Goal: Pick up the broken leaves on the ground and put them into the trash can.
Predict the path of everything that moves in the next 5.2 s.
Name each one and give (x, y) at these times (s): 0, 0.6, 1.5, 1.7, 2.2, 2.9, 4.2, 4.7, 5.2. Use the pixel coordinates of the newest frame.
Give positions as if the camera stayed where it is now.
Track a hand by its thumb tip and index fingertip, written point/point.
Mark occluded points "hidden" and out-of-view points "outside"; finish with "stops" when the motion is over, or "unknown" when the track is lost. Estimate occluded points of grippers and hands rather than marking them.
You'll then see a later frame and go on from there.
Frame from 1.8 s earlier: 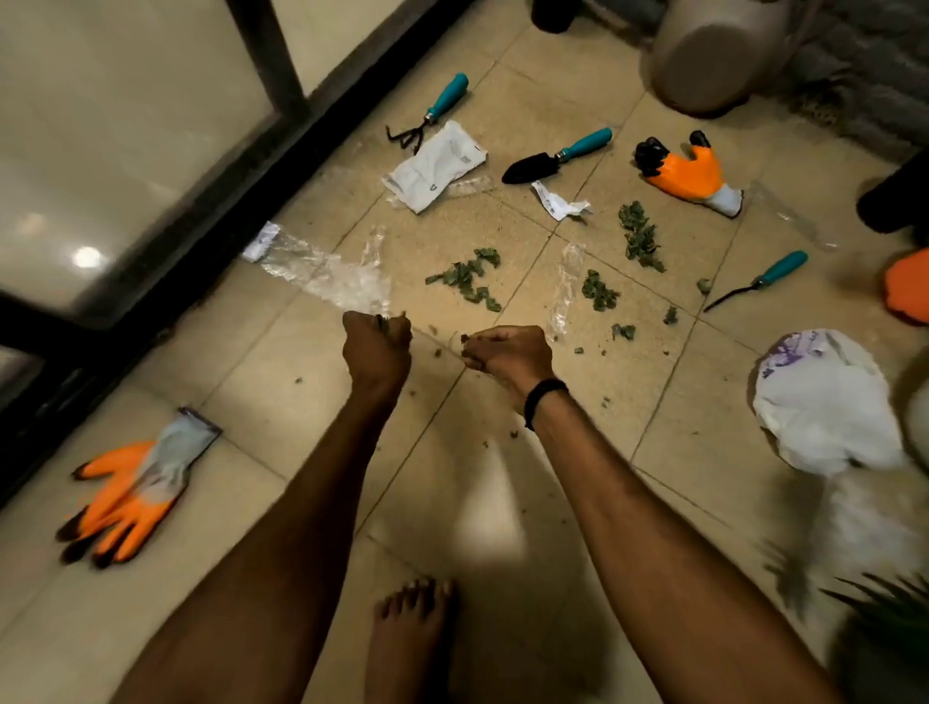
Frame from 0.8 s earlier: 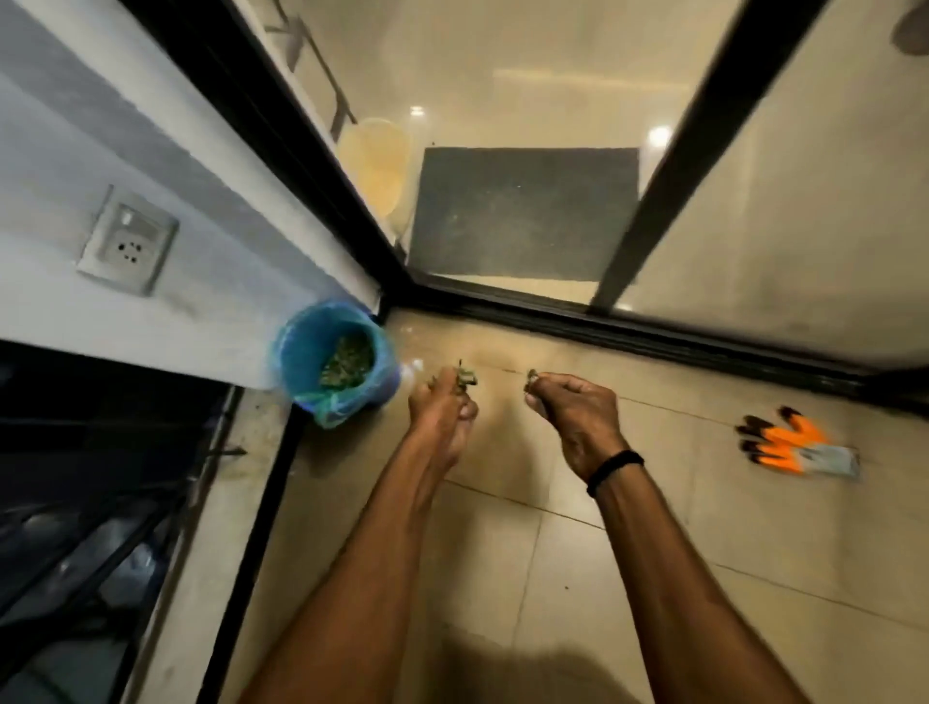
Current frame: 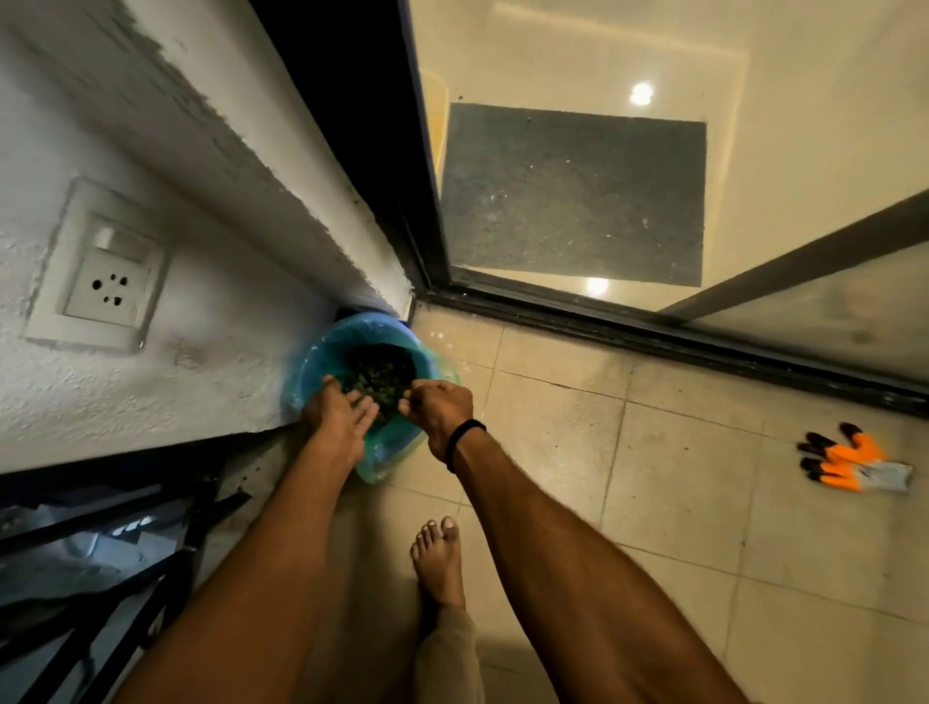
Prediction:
left hand: (336, 378)/(349, 382) (709, 484)/(691, 482) outside outside outside outside outside outside outside
right hand: (412, 395)/(406, 387) (781, 531)/(788, 523) outside outside outside outside outside outside outside

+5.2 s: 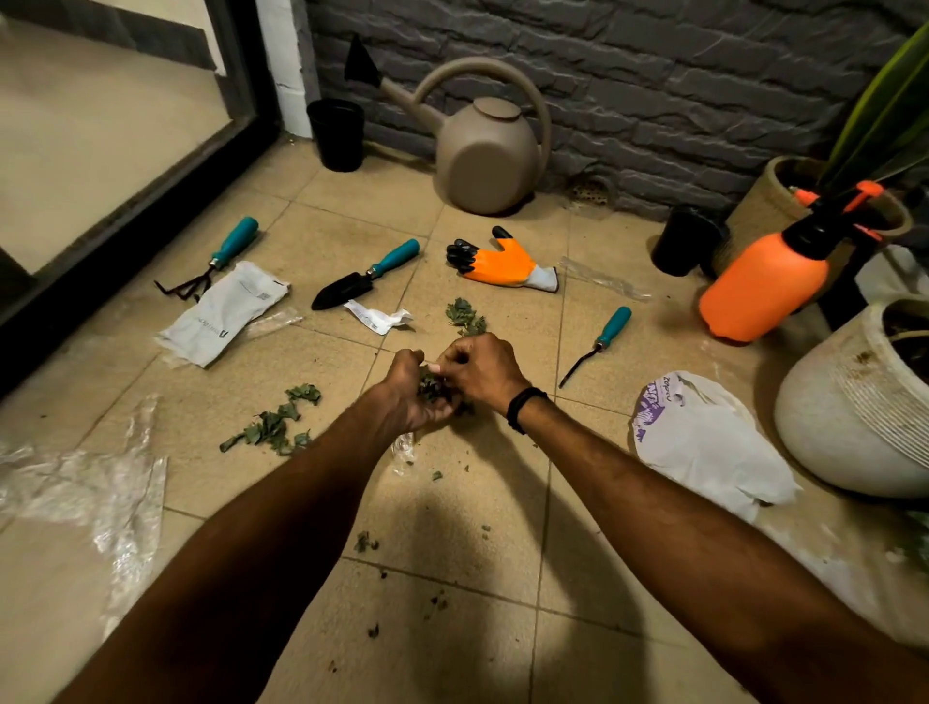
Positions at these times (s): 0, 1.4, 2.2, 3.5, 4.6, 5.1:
small bunch of broken green leaves: (433, 386) (376, 393) (184, 427) (237, 428) hidden hidden
loose cluster of broken green leaves: (274, 424) (274, 424) (279, 432) (296, 443) (325, 394) (138, 406)
left hand: (422, 357)/(449, 373) (368, 369)/(394, 376) (169, 375)/(182, 402) (218, 432)/(226, 415) (256, 411)/(254, 405) outside/(2, 393)
right hand: (434, 366)/(439, 367) (374, 372)/(373, 362) (305, 405)/(287, 397) (305, 451)/(293, 433) (328, 391)/(330, 384) (144, 421)/(147, 417)

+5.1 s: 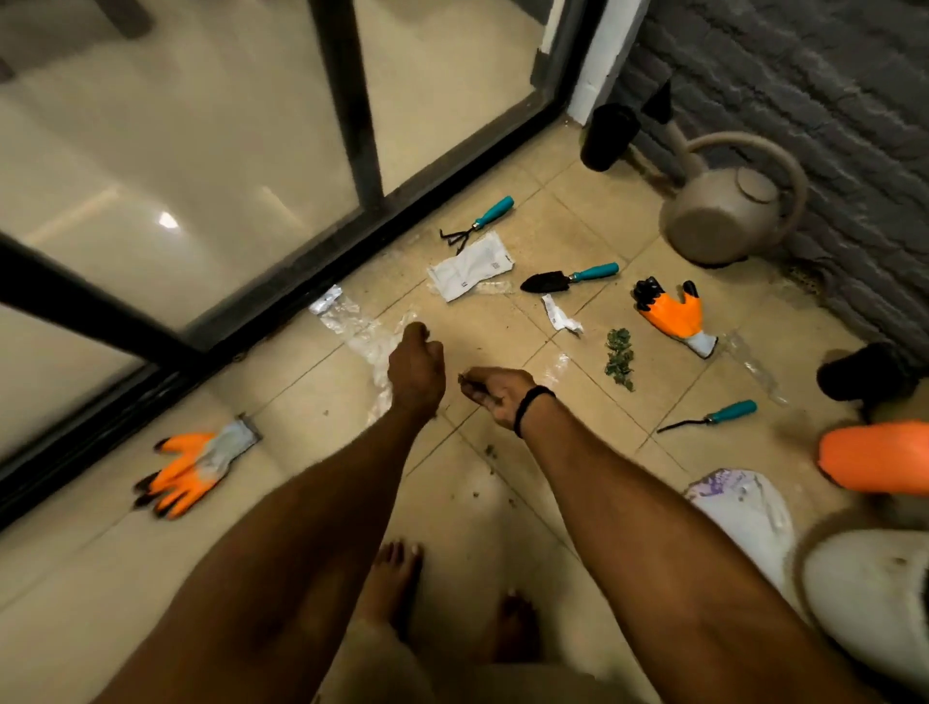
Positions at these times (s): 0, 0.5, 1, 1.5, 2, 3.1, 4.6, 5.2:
loose cluster of broken green leaves: (467, 382) outside outside outside hidden hidden hidden hidden
left hand: (418, 348)/(416, 341) outside outside outside outside (437, 456)/(431, 456) (488, 428)/(508, 442) (479, 416)/(501, 430)
right hand: (458, 378)/(458, 376) outside outside outside outside (485, 498)/(489, 496) (487, 447)/(487, 436) (542, 443)/(532, 442)

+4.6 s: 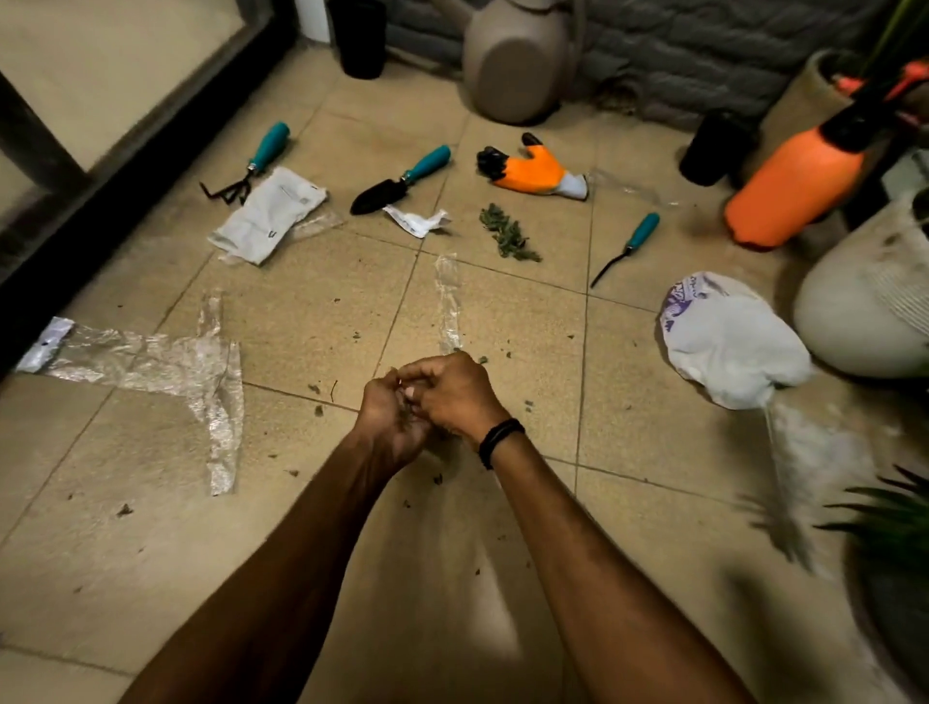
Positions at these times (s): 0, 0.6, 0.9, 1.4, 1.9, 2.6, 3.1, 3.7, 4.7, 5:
handful of tiny leaf fragments: hidden hidden hidden hidden (395, 390) (388, 393) (329, 383) (215, 401) (273, 445) (212, 480)
left hand: (402, 375)/(437, 372) (383, 373)/(421, 373) (382, 369)/(421, 368) (376, 368)/(417, 367) (384, 369)/(421, 365) (376, 371)/(413, 369) (320, 368)/(352, 357) (202, 385)/(234, 366) (269, 418)/(302, 406) (216, 448)/(249, 430)
right hand: (412, 393)/(404, 379) (483, 364)/(470, 371) (476, 344)/(467, 340) (469, 343)/(463, 343) (461, 349)/(460, 345) (453, 363)/(451, 367) (385, 335)/(381, 339) (324, 396)/(312, 399) (282, 421)/(276, 410) (218, 460)/(212, 451)

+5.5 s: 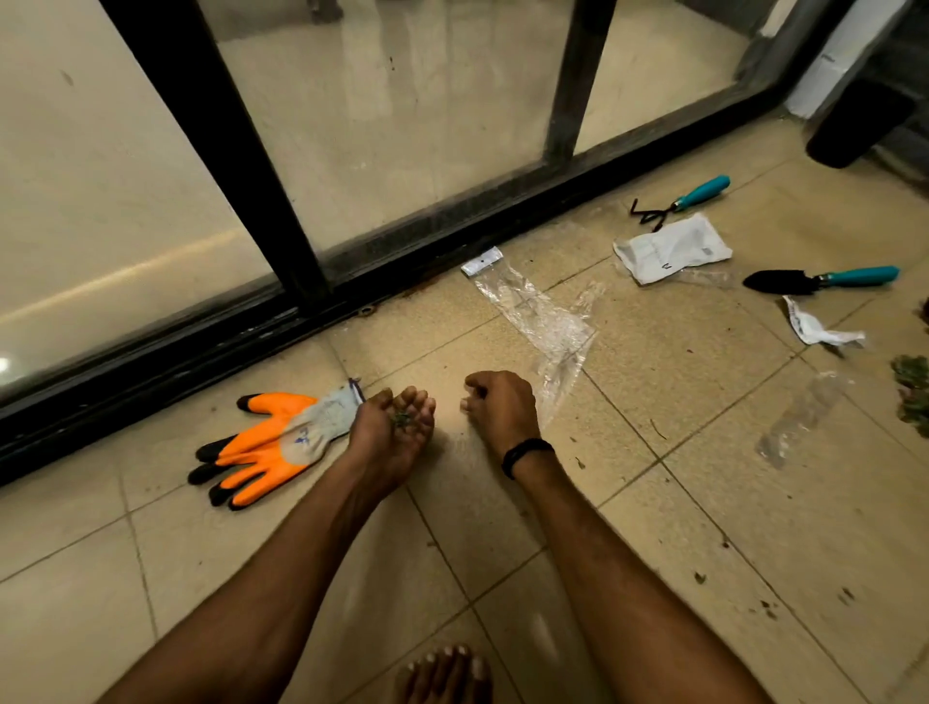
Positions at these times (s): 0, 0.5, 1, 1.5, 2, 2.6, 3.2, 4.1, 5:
handful of tiny leaf fragments: (402, 417) (387, 407) (368, 413) (375, 408) (486, 413) (491, 408) (517, 412) (457, 430) (609, 492)
left hand: (394, 393)/(419, 392) (378, 381)/(408, 381) (358, 388)/(379, 382) (366, 384)/(393, 379) (482, 386)/(510, 388) (486, 383)/(514, 384) (511, 384)/(543, 390) (462, 404)/(486, 408) (618, 468)/(639, 478)
right hand: (470, 399)/(469, 392) (440, 388)/(435, 391) (482, 405)/(486, 393) (476, 384)/(471, 387) (603, 458)/(591, 437) (581, 452)/(577, 432) (600, 415)/(597, 425) (522, 518)/(522, 503) (692, 530)/(695, 534)

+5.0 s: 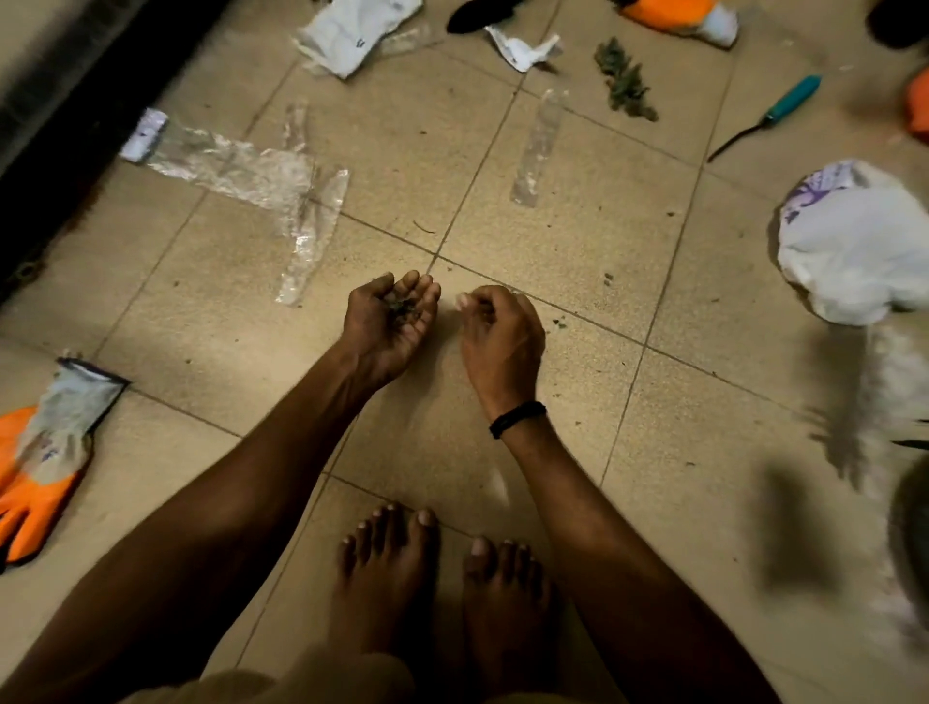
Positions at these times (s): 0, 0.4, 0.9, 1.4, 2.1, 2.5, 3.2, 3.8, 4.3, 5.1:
handful of tiny leaf fragments: (401, 309) (420, 309) (415, 309) (446, 307) (472, 304) (506, 288) (487, 290) (457, 271) (406, 274) (329, 264)
left hand: (396, 283)/(420, 281) (411, 281)/(441, 282) (410, 277)/(444, 279) (446, 277)/(476, 278) (472, 272)/(505, 277) (499, 256)/(533, 261) (483, 257)/(514, 261) (448, 240)/(478, 238) (395, 246)/(424, 238) (312, 234)/(338, 220)
right hand: (464, 298)/(472, 300) (469, 357)/(484, 338) (502, 313)/(496, 312) (533, 329)/(555, 307) (569, 298)/(560, 301) (596, 278)/(597, 263) (624, 282)/(611, 274) (522, 250)/(515, 237) (519, 290)/(509, 290) (444, 239)/(444, 226)

